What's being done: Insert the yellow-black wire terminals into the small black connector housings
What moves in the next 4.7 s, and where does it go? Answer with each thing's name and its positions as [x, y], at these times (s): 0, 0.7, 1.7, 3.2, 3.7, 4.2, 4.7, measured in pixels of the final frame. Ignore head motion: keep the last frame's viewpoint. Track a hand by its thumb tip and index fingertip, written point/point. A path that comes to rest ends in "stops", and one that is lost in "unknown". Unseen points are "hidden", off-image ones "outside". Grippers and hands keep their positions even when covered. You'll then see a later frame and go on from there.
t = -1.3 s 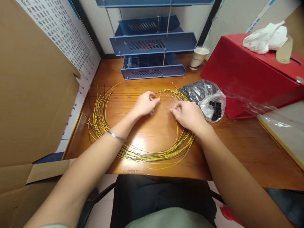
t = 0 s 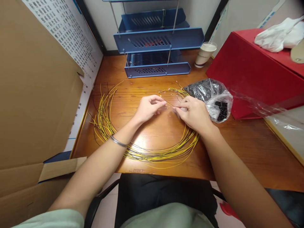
thin yellow-black wire: [184, 128] [179, 134] [173, 131] [167, 137] [167, 131] [181, 124] [179, 119]
left hand: [166, 103]/[164, 103] [155, 85]/[159, 92] [175, 100]/[173, 109] [170, 94]/[163, 106] [175, 104]/[165, 115] [182, 131]/[169, 132] [177, 122]/[170, 127]
right hand: [175, 107]/[173, 109] [178, 109]/[176, 111] [186, 113]/[184, 118] [178, 119]/[176, 124] [179, 118]/[179, 122] [187, 111]/[182, 110] [180, 112]/[176, 115]

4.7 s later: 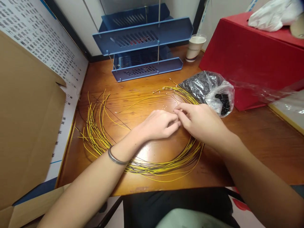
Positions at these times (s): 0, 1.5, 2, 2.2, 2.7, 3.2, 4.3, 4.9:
thin yellow-black wire: [180, 119] [176, 114] [179, 111] [179, 110] [179, 110] [180, 107] [180, 106] [180, 105]
left hand: [178, 123]/[171, 129] [173, 118]/[169, 124] [175, 116]/[170, 123] [173, 116]/[170, 122] [172, 114]/[167, 122] [173, 114]/[167, 123] stops
right hand: [179, 111]/[176, 115] [171, 111]/[172, 118] [173, 107]/[172, 107] [171, 110]/[170, 116] [172, 111]/[170, 117] [172, 109]/[171, 106] [177, 104]/[177, 97] [175, 106]/[174, 100]

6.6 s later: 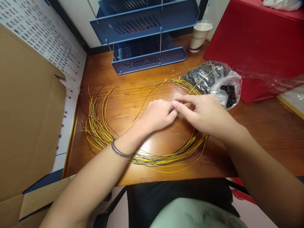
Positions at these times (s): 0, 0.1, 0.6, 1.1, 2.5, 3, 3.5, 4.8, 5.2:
thin yellow-black wire: [190, 92] [191, 91] [191, 91] [192, 90] [192, 91] [193, 90] [193, 90] [197, 86] [198, 86]
right hand: [175, 104]/[173, 103] [175, 101]/[175, 98] [174, 105]/[172, 102] [174, 106]/[171, 105] [173, 106]/[172, 109] [174, 107]/[172, 108] [174, 107]/[173, 109] [174, 107]/[176, 114] [173, 107]/[175, 112]

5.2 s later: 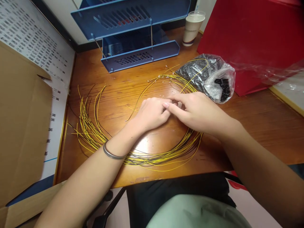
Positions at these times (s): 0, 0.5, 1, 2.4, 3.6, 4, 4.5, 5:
thin yellow-black wire: [191, 80] [191, 80] [191, 81] [191, 82] [192, 80] [197, 76] [201, 74] [203, 70]
right hand: [167, 104]/[170, 109] [167, 105]/[169, 108] [167, 106]/[171, 110] [167, 107]/[170, 110] [166, 108]/[171, 111] [170, 97]/[173, 104] [168, 98]/[169, 105] [167, 101]/[167, 105]

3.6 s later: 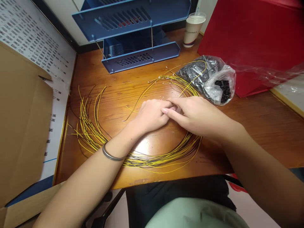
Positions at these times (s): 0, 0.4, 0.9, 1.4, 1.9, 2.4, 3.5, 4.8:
thin yellow-black wire: [192, 81] [197, 78] [200, 76] [202, 72] [204, 70] [201, 72] [183, 69] [197, 64]
right hand: [166, 110]/[170, 112] [170, 99]/[172, 105] [167, 99]/[169, 106] [167, 103]/[167, 107] [167, 103]/[166, 105] [165, 108]/[166, 110] [162, 102]/[165, 111] [163, 90]/[180, 89]

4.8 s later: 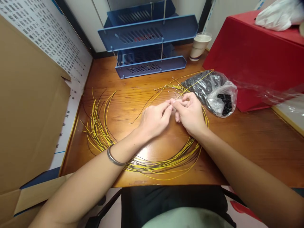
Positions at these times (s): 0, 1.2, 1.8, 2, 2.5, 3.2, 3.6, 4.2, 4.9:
thin yellow-black wire: [202, 78] [198, 72] [197, 68] [197, 70] [197, 69] [193, 71] [191, 71] [192, 71] [189, 74]
left hand: [172, 107]/[173, 112] [174, 111]/[174, 115] [175, 105]/[175, 114] [175, 104]/[173, 114] [175, 103]/[173, 114] [175, 105]/[172, 115] [175, 106]/[172, 117] [176, 107]/[172, 118] [176, 112]/[172, 122]
right hand: [169, 98]/[185, 99] [174, 93]/[175, 97] [169, 98]/[169, 102] [169, 98]/[168, 103] [170, 98]/[168, 104] [171, 100]/[168, 102] [169, 101]/[168, 103] [170, 101]/[169, 103] [168, 103]/[167, 107]

